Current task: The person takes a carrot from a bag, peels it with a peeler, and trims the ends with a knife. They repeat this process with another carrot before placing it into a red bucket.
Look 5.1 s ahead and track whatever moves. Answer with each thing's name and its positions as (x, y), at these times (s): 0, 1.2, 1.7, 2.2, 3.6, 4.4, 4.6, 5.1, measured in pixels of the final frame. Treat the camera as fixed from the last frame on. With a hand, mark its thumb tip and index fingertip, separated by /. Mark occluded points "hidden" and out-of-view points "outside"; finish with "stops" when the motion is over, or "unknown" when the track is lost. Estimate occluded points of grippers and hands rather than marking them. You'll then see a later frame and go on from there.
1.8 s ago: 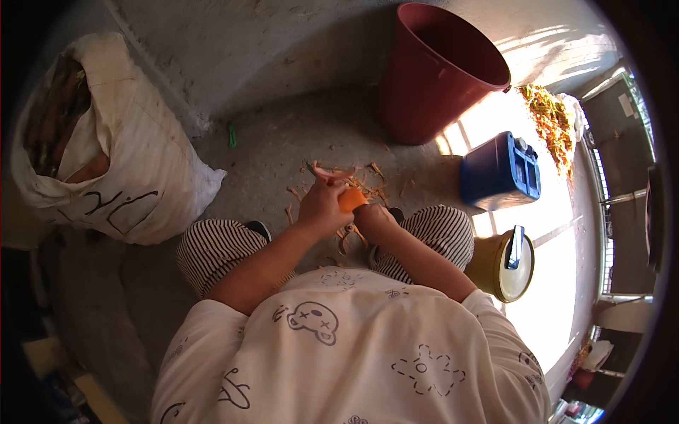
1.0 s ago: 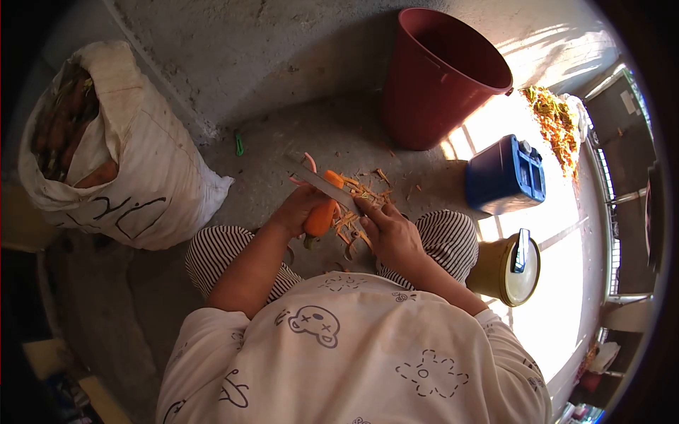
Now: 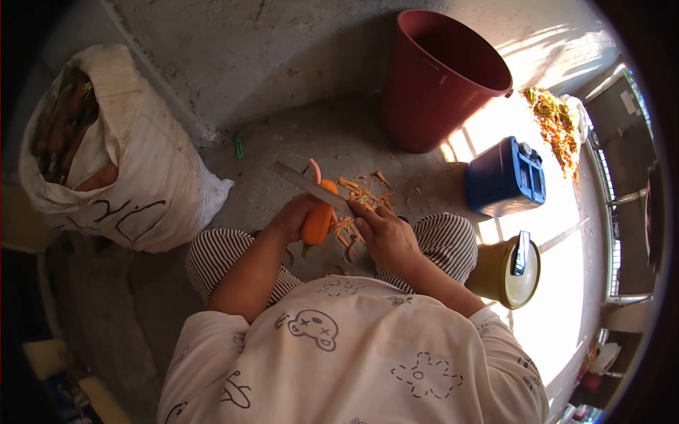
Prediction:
thick peeled carrot: (319, 214) (338, 205) (336, 227) (321, 188) (336, 205) (327, 195) (325, 191) (279, 209)
kitchen knife: (320, 193) (456, 226) (455, 241) (455, 241) (454, 246) (357, 207) (351, 206) (354, 189)
pink peeler: (314, 176) (355, 212) (356, 229) (373, 197) (320, 239) (306, 179) (304, 176) (252, 195)
left hand: (322, 195)/(334, 205) (339, 183)/(351, 194) (341, 204)/(355, 216) (311, 178)/(315, 171) (340, 230)/(344, 212) (323, 211)/(319, 186) (319, 205)/(315, 183) (276, 230)/(271, 205)
right hand: (359, 222)/(355, 201) (436, 241)/(446, 228) (355, 225)/(349, 216) (354, 203)/(359, 197) (447, 301)/(465, 268) (382, 251)/(391, 246) (379, 249)/(389, 244) (368, 236)/(376, 228)

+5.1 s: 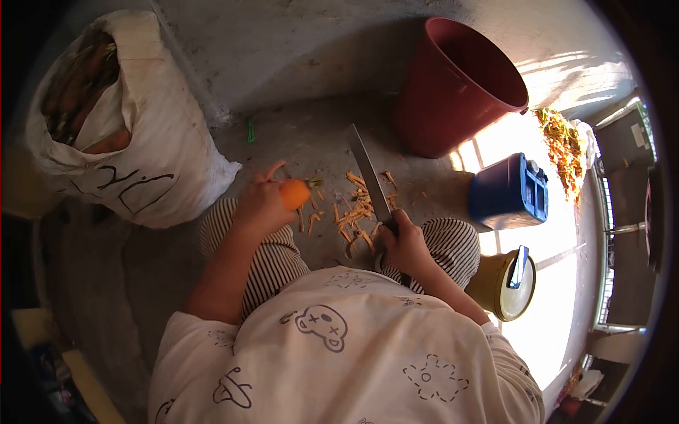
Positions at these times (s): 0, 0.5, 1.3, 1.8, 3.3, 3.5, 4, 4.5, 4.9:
thick peeled carrot: (294, 194) (238, 226) (234, 214) (235, 213) (344, 176) (345, 178) (355, 191) (358, 185) (361, 181)
kitchen knife: (372, 182) (346, 202) (349, 200) (353, 192) (381, 150) (390, 146) (374, 145) stops
pink peeler: (272, 175) (214, 214) (217, 205) (209, 205) (212, 231) stops
left hand: (289, 214)/(286, 189) (247, 244)/(231, 223) (243, 233)/(226, 211) (243, 230)/(225, 205) (362, 194)/(354, 170) (361, 199)/(356, 175) (366, 216)/(367, 185) (368, 201)/(357, 173) (360, 197)/(350, 170)
right hand: (381, 230)/(389, 223) (365, 241)/(371, 229) (368, 237)/(373, 232) (370, 234)/(373, 231) (384, 193)/(388, 197) (383, 190)/(391, 199) (365, 194)/(382, 196) (370, 184)/(378, 206) (370, 183)/(375, 207)

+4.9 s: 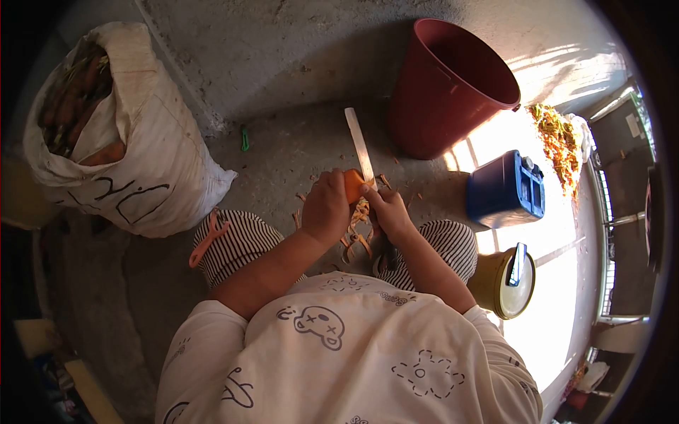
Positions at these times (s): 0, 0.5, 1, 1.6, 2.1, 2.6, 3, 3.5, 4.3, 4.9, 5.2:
thick peeled carrot: (352, 185) (349, 194) (335, 208) (330, 217) (325, 201) (462, 20) hidden hidden hidden hidden hidden
tapered carrot: (106, 155) (106, 155) (106, 155) (106, 155) (106, 155) (106, 155) (106, 155) (109, 154) (208, 137) (320, 192) (333, 208)
kitchen knife: (361, 154) (346, 153) (362, 151) (339, 147) (396, 163) (477, 221) (466, 246) (461, 238) (467, 237) stops
pink peeler: (208, 238) (208, 238) (208, 238) (208, 238) (208, 238) (208, 238) (208, 238) (208, 238) (226, 259) (381, 174) (357, 186)
left hand: (352, 201)/(341, 175) (347, 207)/(342, 183) (342, 208)/(352, 198) (331, 216)/(349, 215) (317, 169)/(336, 184) (389, 18)/(373, 10) (71, 97)/(60, 95) (101, 156)/(100, 141) (192, 132)/(189, 133) (308, 182)/(327, 190) (327, 189)/(345, 196)
right hand: (360, 187)/(367, 211) (352, 189)/(368, 202) (359, 196)/(370, 201) (344, 199)/(354, 204) (400, 195)/(419, 199) (468, 243)/(473, 248) (449, 275)/(468, 273) (456, 237)/(473, 227) (227, 258)/(221, 252) (392, 160)/(382, 161) (369, 161)/(363, 163)

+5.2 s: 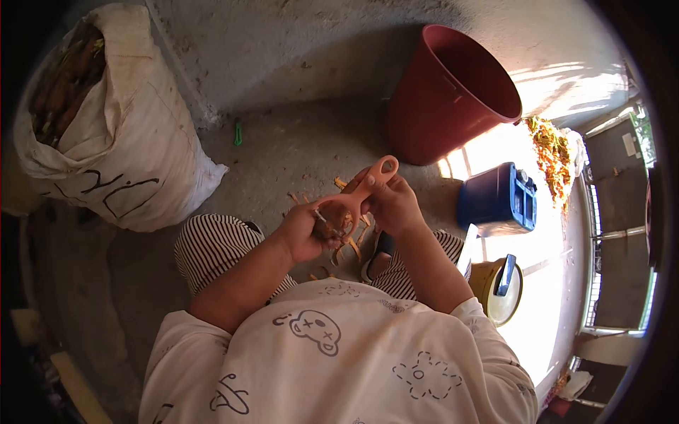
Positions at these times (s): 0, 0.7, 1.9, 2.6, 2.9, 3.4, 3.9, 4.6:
tapered carrot: (332, 216) (334, 222) (334, 221) (340, 235) (336, 228) (336, 230) (335, 232) (332, 238)
pink peeler: (358, 195) (407, 167) (405, 182) (358, 221) (406, 184) (401, 186) (382, 199) (371, 204)
left hand: (328, 197)/(346, 204) (326, 210)/(343, 215) (330, 208)/(346, 218) (343, 213)/(356, 219) (337, 214)/(351, 217) stops
right hand: (375, 171)/(367, 172) (409, 159)/(406, 161) (414, 176)/(409, 174) (385, 199)/(378, 196) (419, 175)/(412, 175) (411, 178)/(406, 177) (400, 186)/(392, 184) (384, 190)/(379, 189)

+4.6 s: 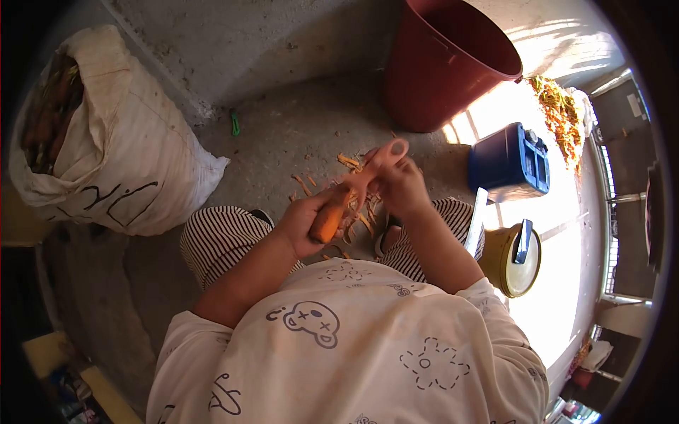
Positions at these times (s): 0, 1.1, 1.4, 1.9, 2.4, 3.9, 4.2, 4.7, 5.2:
pink peeler: (367, 176) (402, 152) (375, 166) (347, 206) (375, 179) (392, 157) (382, 163) (393, 158) (328, 195)
left hand: (331, 193)/(347, 191) (330, 196)/(348, 197) (332, 198)/(351, 196) (335, 192)/(352, 198) (331, 192)/(348, 196) (341, 223)/(336, 211) (337, 220)/(332, 202) (337, 209)/(344, 203) (340, 193)/(350, 187)
right hand: (377, 160)/(373, 160) (416, 139)/(409, 140) (386, 152)/(381, 154) (354, 192)/(347, 189) (386, 160)/(381, 160) (391, 144)/(390, 150) (385, 150)/(383, 154) (395, 155)/(393, 154) (450, 268)/(468, 231)

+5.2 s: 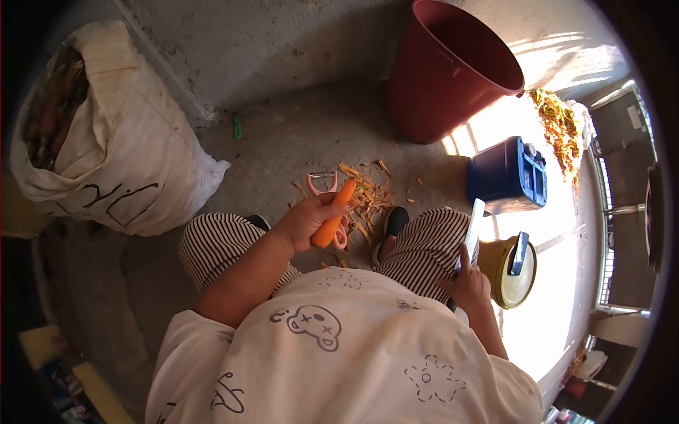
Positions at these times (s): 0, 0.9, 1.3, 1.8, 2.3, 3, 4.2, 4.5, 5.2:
tapered carrot: (333, 214) (338, 218) (334, 223) (334, 204) (331, 204) (342, 202) (339, 201) (335, 193) (341, 198)
kitchen knife: (471, 237) (346, 163) (357, 184) (327, 164) (316, 167) (344, 153) (331, 165) (353, 145) (341, 141)
pink peeler: (330, 206) (338, 196) (341, 203) (300, 198) (297, 200) (327, 182) (321, 185) (318, 216) (321, 228)
left hand: (343, 205)/(352, 199) (350, 218)/(356, 210) (345, 219)/(356, 218) (323, 180)/(338, 188) (324, 182)/(339, 182) (349, 216)/(341, 191) (343, 216)/(337, 193) (347, 220)/(339, 221) (345, 226)/(341, 225)
right hand: (446, 280)/(465, 244) (367, 206)/(363, 204) (358, 203)/(358, 208) (333, 228)/(364, 194) (332, 223)/(361, 196) (358, 196)/(364, 203) (348, 211)/(373, 190) (350, 201)/(373, 188) (345, 193)/(364, 193)

